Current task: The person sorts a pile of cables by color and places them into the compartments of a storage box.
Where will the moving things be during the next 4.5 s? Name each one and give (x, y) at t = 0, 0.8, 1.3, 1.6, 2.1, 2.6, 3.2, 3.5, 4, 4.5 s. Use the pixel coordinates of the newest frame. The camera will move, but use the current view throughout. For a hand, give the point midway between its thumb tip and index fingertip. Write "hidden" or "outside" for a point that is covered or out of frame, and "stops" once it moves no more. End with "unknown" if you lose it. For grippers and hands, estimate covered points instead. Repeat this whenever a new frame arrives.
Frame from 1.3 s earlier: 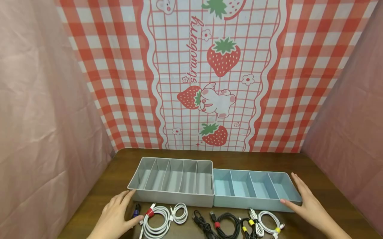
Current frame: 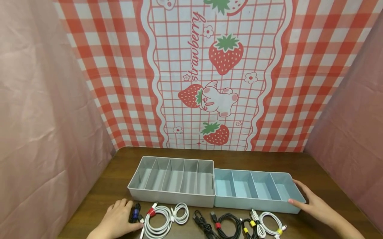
black cable with purple tie: (135, 214) (135, 214) (134, 214) (133, 215) (134, 210) (135, 202) (140, 190) (144, 185) (150, 177) (154, 175)
left hand: (143, 214) (136, 217) (136, 216) (135, 214) (138, 209) (141, 202) (144, 189) (148, 183) (154, 176) (158, 174)

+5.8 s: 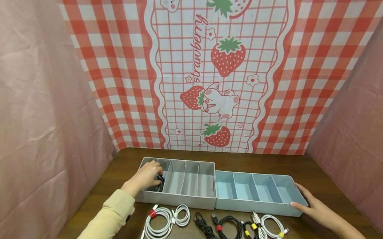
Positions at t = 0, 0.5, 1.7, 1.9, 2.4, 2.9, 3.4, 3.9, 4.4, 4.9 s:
left hand: (166, 178) (165, 179) (167, 177) (169, 176) (178, 181) (192, 195) (202, 211) (209, 225) (206, 228) (202, 228)

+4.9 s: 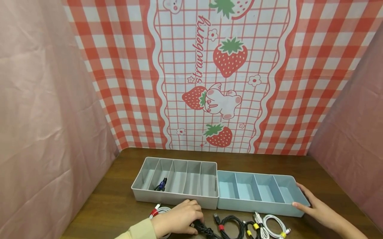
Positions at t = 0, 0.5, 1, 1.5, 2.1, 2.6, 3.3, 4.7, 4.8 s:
plain black bundled cable: (206, 230) (205, 228) (207, 227) (209, 228) (206, 225) (204, 214) (201, 196) (176, 170) (175, 171)
left hand: (204, 227) (202, 225) (204, 222) (207, 221) (209, 218) (207, 209) (204, 192) (179, 167) (178, 168)

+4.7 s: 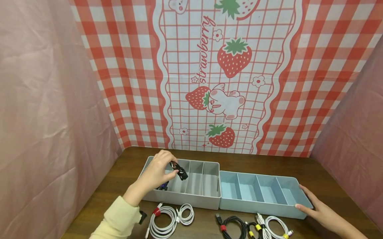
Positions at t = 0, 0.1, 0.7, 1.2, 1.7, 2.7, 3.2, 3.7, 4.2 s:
plain black bundled cable: (179, 170) (178, 171) (177, 173) (178, 175) (180, 178) (178, 180) (175, 184) (177, 187) (177, 187)
left hand: (182, 167) (181, 167) (181, 169) (183, 172) (184, 174) (179, 177) (178, 179) (178, 181) (181, 181)

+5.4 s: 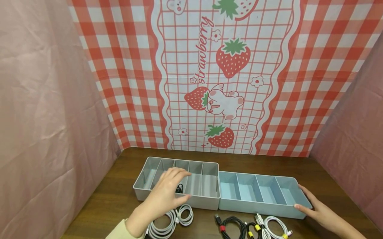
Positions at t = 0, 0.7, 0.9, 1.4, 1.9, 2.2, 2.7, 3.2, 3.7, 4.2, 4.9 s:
left hand: (195, 184) (212, 196) (217, 200) (226, 210) (233, 219) (236, 224) (238, 227) (237, 228) (235, 228) (233, 228) (231, 224)

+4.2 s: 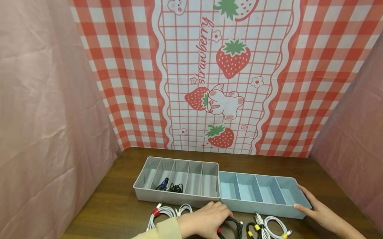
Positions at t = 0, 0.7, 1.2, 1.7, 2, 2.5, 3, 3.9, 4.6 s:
black coiled cable with red tie: (230, 229) (228, 226) (225, 218) (219, 208) (215, 200) (206, 189) (199, 182) (190, 177) (191, 184)
left hand: (233, 228) (230, 224) (226, 216) (221, 207) (217, 199) (209, 188) (202, 181) (193, 176) (194, 178)

